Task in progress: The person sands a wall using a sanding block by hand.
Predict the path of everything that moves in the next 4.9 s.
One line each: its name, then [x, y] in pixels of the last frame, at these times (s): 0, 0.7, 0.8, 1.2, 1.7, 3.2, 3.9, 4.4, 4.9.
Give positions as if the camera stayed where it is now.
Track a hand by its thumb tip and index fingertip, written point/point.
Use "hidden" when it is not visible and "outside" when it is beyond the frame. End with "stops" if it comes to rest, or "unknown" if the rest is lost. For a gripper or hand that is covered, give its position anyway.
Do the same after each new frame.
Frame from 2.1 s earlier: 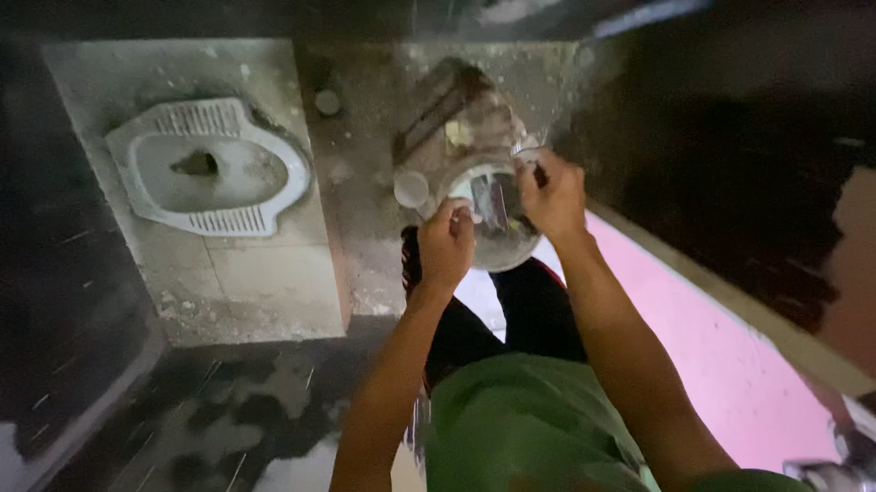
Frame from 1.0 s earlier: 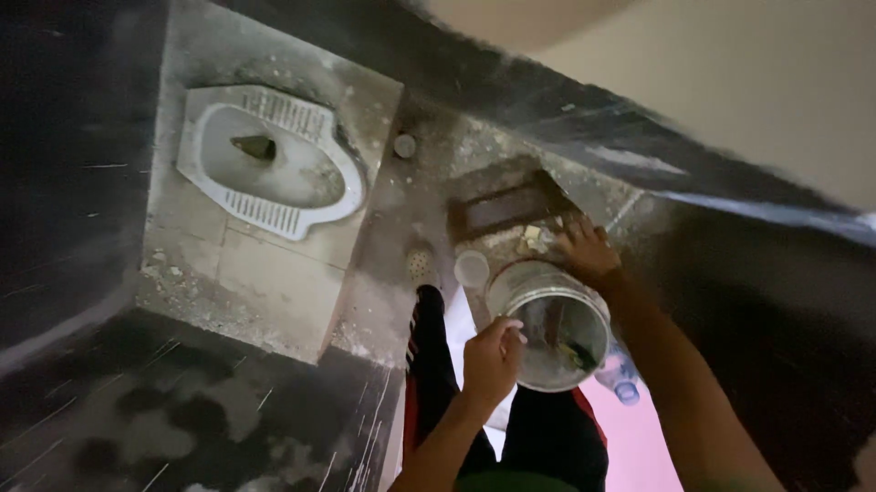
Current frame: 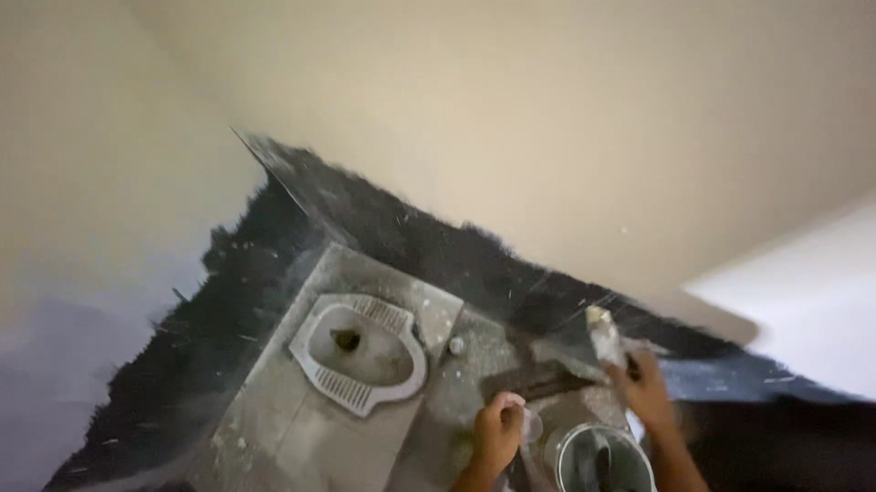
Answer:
worn brush-like sanding block with sandpaper: [606, 339] [486, 405] [485, 400] [467, 383] [402, 375] outside outside outside outside
left hand: [518, 407]/[520, 403] [473, 380]/[464, 364] [470, 375]/[461, 357] [453, 370]/[437, 347] [398, 352]/[390, 337] outside/[226, 14] [220, 40]/[241, 64] outside outside
right hand: [608, 366]/[618, 355] [500, 407]/[499, 385] [499, 402]/[496, 380] [475, 396]/[481, 369] [411, 394]/[420, 366] outside outside outside outside

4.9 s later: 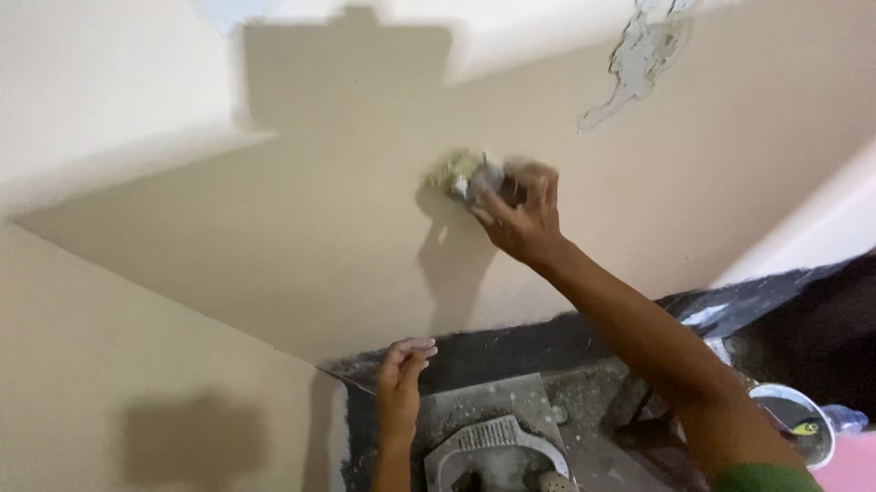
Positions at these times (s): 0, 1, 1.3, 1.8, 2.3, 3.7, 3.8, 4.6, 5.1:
worn brush-like sanding block with sandpaper: [468, 178] [489, 225] [496, 195] [499, 215] [549, 146] [413, 131] [400, 191] [408, 142] [387, 59]
left hand: [419, 350]/[425, 342] [401, 337]/[406, 330] [400, 347]/[405, 340] [404, 354]/[411, 343] [405, 354]/[412, 346] [412, 371]/[420, 367] [399, 369]/[409, 364] [379, 355]/[388, 353] [365, 356]/[375, 355]
right hand: [473, 207]/[480, 186] [471, 243]/[492, 219] [479, 221]/[509, 199] [484, 233]/[506, 204] [524, 184]/[542, 160] [432, 171]/[412, 143] [429, 201]/[402, 187] [425, 172]/[410, 141] [404, 118]/[393, 71]

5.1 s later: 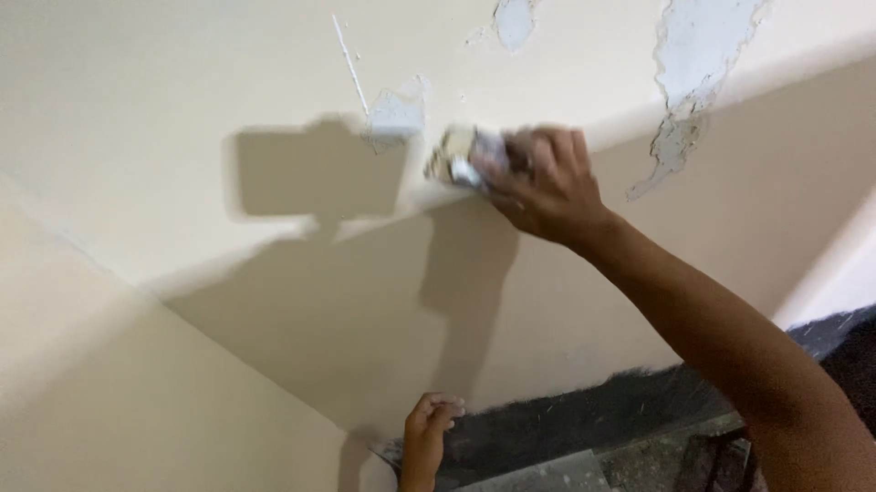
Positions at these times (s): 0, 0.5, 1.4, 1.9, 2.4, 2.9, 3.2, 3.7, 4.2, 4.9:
worn brush-like sanding block with sandpaper: [468, 157] [452, 125] [442, 181] [440, 146] [440, 79] [447, 132] [453, 90] [461, 124] [473, 112] [443, 151]
left hand: [448, 403]/[456, 402] [442, 411]/[449, 409] [364, 314]/[352, 292] [330, 250]/[286, 211] [329, 254]/[288, 214] [333, 249]/[291, 208] [342, 248]/[302, 209] [349, 250]/[308, 215] [349, 252]/[305, 217] [343, 247]/[303, 212]
right hand: [479, 194]/[476, 164] [461, 171]/[458, 131] [439, 213]/[454, 170] [428, 178]/[455, 130] [424, 138]/[459, 81] [432, 167]/[457, 119] [438, 149]/[466, 92] [461, 159]/[469, 104] [484, 173]/[490, 131] [456, 175]/[457, 133]

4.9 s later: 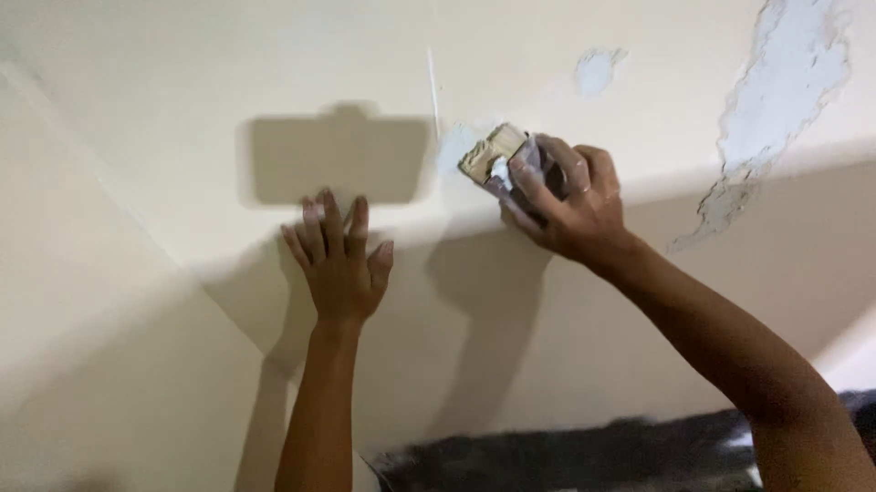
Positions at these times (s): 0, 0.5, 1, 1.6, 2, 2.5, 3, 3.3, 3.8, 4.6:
worn brush-like sanding block with sandpaper: [504, 167] [538, 125] [465, 46] outside [458, 44] [457, 60] [452, 51] outside outside outside
left hand: [387, 237]/[360, 196] [386, 241]/[361, 200] [387, 227]/[363, 185] [390, 223]/[366, 177] [390, 221]/[368, 174] [388, 223]/[363, 175] [387, 227]/[360, 180] stops
right hand: [510, 192]/[523, 153] [525, 160]/[539, 121] [477, 94]/[490, 34] [461, 52]/outside [485, 70]/[450, 37] [478, 90]/[450, 50] [469, 88]/[444, 41] [494, 47]/outside [402, 25]/outside [420, 38]/outside

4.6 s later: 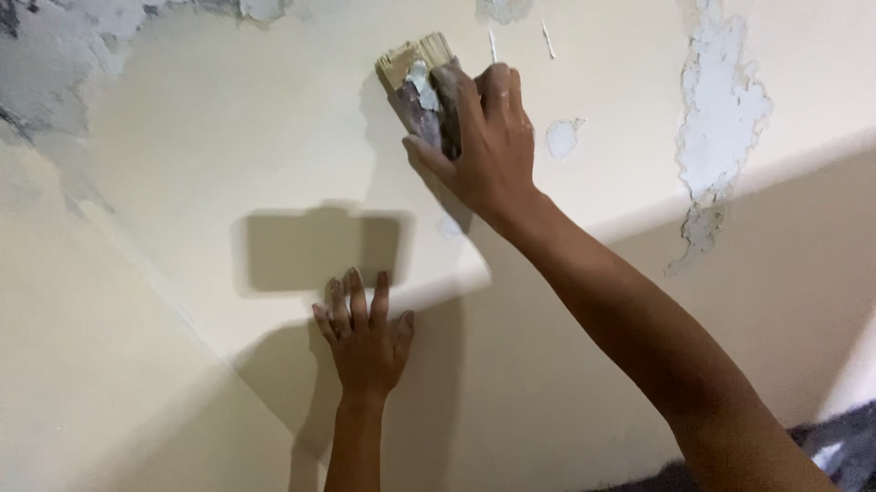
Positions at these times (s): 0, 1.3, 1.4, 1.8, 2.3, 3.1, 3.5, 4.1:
worn brush-like sanding block with sandpaper: [423, 87] [476, 109] [501, 67] [498, 126] [639, 16] [577, 68] [619, 44] [532, 98]
right hand: [409, 149]/[443, 73] [475, 158]/[499, 93] [486, 138]/[512, 68] [510, 153]/[518, 96] [608, 80]/[654, 10] [577, 108]/[603, 43] [604, 100]/[636, 36] [565, 109]/[546, 90]

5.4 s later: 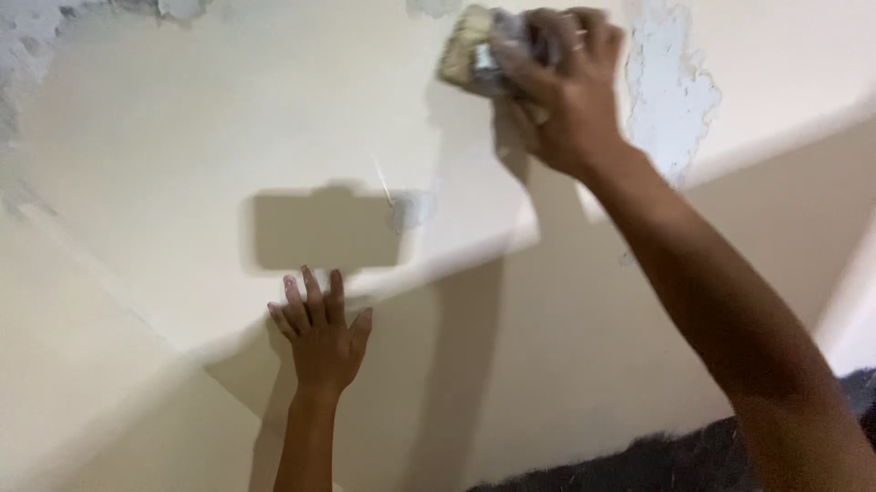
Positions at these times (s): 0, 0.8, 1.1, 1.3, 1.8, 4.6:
worn brush-like sanding block with sandpaper: [486, 55] [361, 201] [365, 194] [368, 188] [398, 158] hidden
right hand: [502, 93]/[499, 51] [400, 197]/[366, 200] unknown

